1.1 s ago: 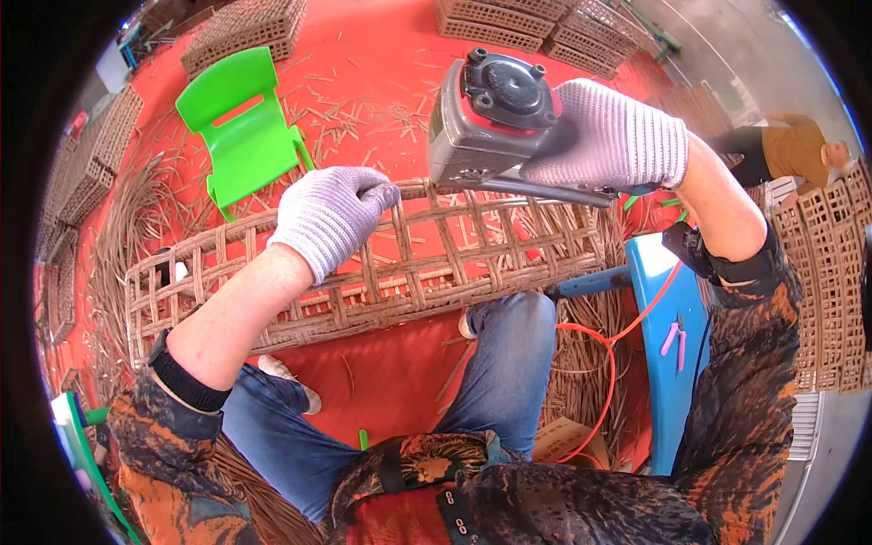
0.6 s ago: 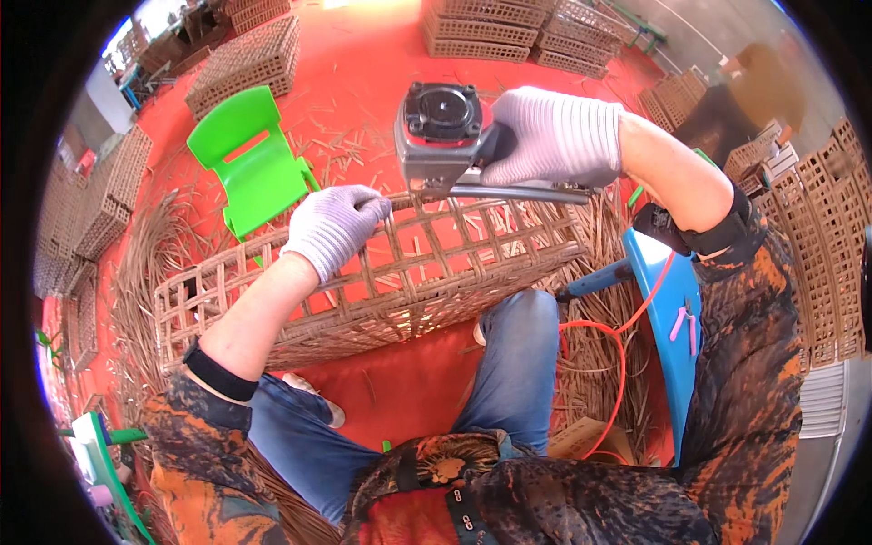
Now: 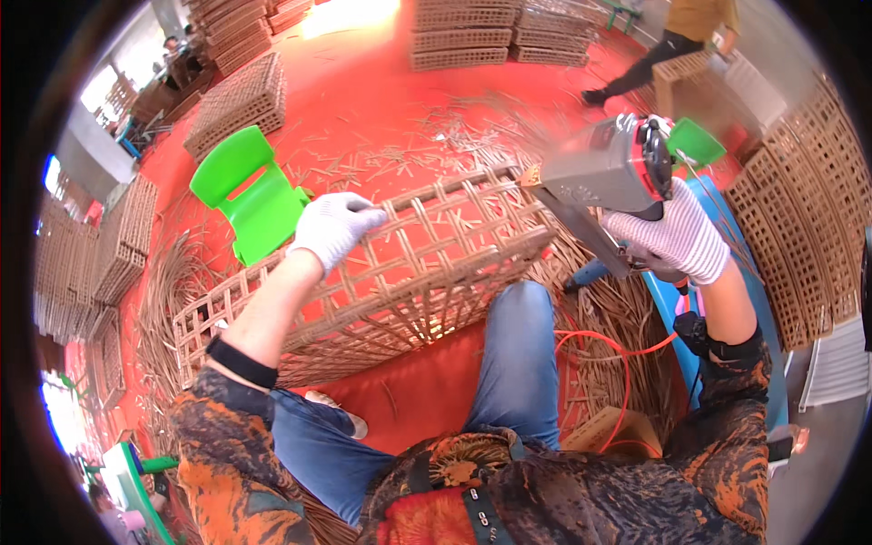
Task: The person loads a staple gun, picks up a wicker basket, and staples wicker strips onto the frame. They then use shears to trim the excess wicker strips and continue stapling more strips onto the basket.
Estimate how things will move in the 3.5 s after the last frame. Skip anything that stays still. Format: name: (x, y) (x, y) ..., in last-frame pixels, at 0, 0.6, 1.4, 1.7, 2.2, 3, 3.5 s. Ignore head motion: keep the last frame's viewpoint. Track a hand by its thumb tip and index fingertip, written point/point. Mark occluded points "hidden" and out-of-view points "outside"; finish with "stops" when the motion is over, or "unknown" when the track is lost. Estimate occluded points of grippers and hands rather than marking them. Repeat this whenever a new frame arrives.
gray pneumatic staple gun: (613, 174) (627, 256) (651, 301) (612, 287) (566, 254) (567, 246) (565, 242)
open-weave wicker basket: (368, 279) (371, 291) (378, 324) (377, 329) (381, 326) (377, 320) (378, 318)
left hand: (380, 214)/(368, 216) (453, 274)/(452, 244) (446, 315)/(448, 291) (451, 321)/(447, 295) (452, 318)/(453, 296) stops
right hand: (609, 221)/(606, 194) (630, 300)/(635, 271) (647, 336)/(651, 311) (619, 331)/(615, 301) (592, 302)/(583, 266) (598, 284)/(592, 250) (591, 282)/(582, 253)

